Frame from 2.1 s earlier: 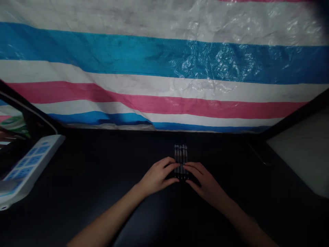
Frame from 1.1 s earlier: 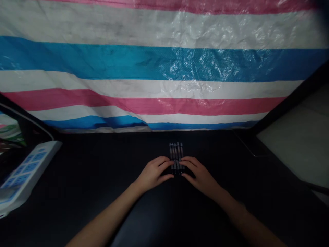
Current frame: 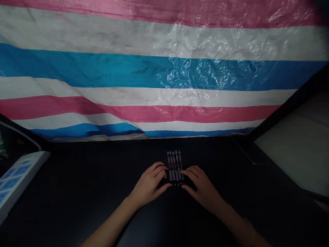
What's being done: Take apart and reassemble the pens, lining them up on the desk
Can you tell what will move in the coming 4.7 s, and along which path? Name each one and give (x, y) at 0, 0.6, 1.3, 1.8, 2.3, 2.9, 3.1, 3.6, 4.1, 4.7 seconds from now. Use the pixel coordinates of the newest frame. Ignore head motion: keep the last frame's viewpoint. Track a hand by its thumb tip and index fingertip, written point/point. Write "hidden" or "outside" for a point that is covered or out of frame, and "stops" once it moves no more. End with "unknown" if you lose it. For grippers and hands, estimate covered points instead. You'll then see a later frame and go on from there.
clear gel pen with grey grip: (170, 168) (170, 167) (165, 170) (170, 178) (167, 183) (166, 184) (167, 187) (167, 187) (166, 186) (161, 185)
left hand: (169, 184)/(167, 181) (161, 176)/(174, 164) (166, 179)/(172, 178) (162, 170)/(158, 154) (165, 171)/(167, 170) (166, 169)/(168, 168) (167, 170)/(169, 169) (167, 170)/(168, 169) (165, 168)/(166, 167) (156, 161)/(157, 161)
right hand: (185, 185)/(180, 173) (189, 178)/(183, 171) (180, 185)/(176, 181) (173, 191)/(168, 199) (169, 203)/(172, 209) (170, 196)/(168, 205) (170, 199)/(169, 204) (169, 200)/(167, 206) (171, 198)/(167, 203) (168, 220)/(172, 214)

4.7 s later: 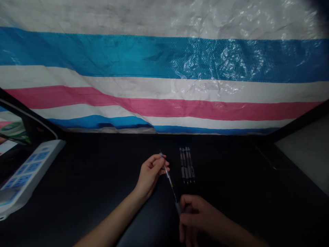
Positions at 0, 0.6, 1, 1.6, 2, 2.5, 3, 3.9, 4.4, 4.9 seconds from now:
clear gel pen with grey grip: (171, 184) (175, 184) (176, 186) (179, 185) (179, 184) (178, 184) (178, 186) (178, 186) (177, 184) (171, 182)
left hand: (166, 158)/(166, 158) (173, 166)/(171, 167) (175, 167)/(174, 169) (175, 169)/(174, 170) (175, 170)/(174, 170) (176, 170)/(173, 173) (176, 172)/(171, 174) (177, 172)/(172, 174) (174, 172)/(176, 170) (172, 166)/(169, 157)
right hand: (178, 220)/(180, 214) (178, 213)/(180, 211) (181, 196)/(180, 206) (187, 193)/(183, 206) (188, 190)/(183, 204) (183, 197)/(182, 204) (180, 203)/(184, 212) (181, 202)/(189, 217) (185, 196)/(183, 213) (186, 194)/(180, 200)

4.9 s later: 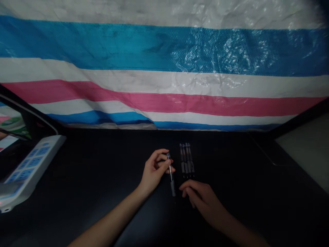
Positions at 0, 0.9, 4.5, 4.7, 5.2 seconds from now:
clear gel pen with grey grip: (171, 176) (171, 175) (173, 160) stops
left hand: (172, 160)/(169, 152) (171, 159)/(167, 151) (170, 169)/(178, 165) (170, 169)/(178, 165) (168, 168)/(177, 161)
right hand: (186, 187)/(180, 194) (186, 190)/(180, 196) (209, 181)/(214, 190) (195, 176)/(195, 184) (185, 184)/(181, 184)

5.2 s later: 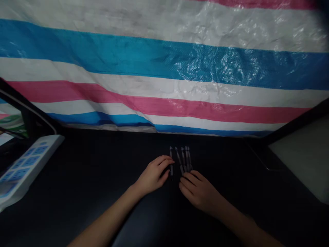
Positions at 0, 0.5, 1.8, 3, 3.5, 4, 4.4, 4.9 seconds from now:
clear gel pen with grey grip: (180, 163) (179, 164) (181, 195) (178, 194) (180, 194) (180, 190) (180, 189) (180, 192)
left hand: (167, 170)/(176, 164) (164, 166)/(173, 161) (170, 189)/(175, 210) (167, 187)/(171, 210) (166, 188)/(173, 208) (164, 183)/(171, 204) (163, 182)/(170, 204) (166, 184)/(174, 206)
right hand: (184, 186)/(180, 186) (181, 183)/(176, 183) (201, 190)/(203, 218) (204, 194)/(202, 205) (206, 190)/(202, 209) (220, 191)/(219, 189) (223, 191)/(222, 188) (207, 197)/(203, 191)

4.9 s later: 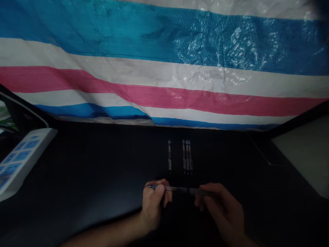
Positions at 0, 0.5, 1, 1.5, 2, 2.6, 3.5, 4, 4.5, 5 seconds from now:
clear gel pen with grey grip: (177, 189) (177, 193) (177, 191) (177, 193) (177, 184) (168, 174) (164, 169) (162, 164) (171, 155) (171, 155)
left hand: (162, 182)/(170, 204) (164, 185)/(172, 206) (164, 183)/(172, 206) (164, 185)/(171, 208) (169, 178)/(175, 182) (169, 163)/(164, 147) (165, 157)/(160, 145) (163, 154)/(159, 140) (162, 156)/(163, 145) (171, 176)/(176, 160)
right hand: (206, 195)/(202, 190) (204, 194)/(201, 210) (199, 198)/(194, 193) (197, 201)/(190, 198) (192, 196)/(188, 201) (188, 195)/(181, 194) (187, 194)/(181, 195) (186, 194)/(180, 195) (189, 189)/(183, 189) (189, 179)/(178, 170)

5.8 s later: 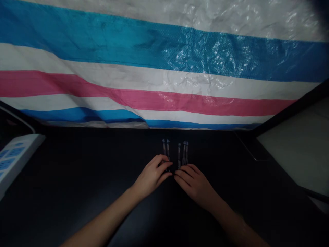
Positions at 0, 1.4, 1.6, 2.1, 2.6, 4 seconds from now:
clear gel pen with grey grip: (179, 159) (182, 182) (177, 185) (174, 190) (174, 189) (171, 183)
left hand: (171, 172)/(175, 164) (168, 183)/(166, 199) (161, 183)/(161, 198) (159, 187)/(158, 202) (156, 186)/(157, 203) (151, 178)/(155, 194)
right hand: (180, 179)/(174, 178) (212, 177)/(214, 179) (204, 180)/(199, 181) (190, 192)/(184, 188) (194, 193)/(188, 197) (194, 183)/(192, 190)

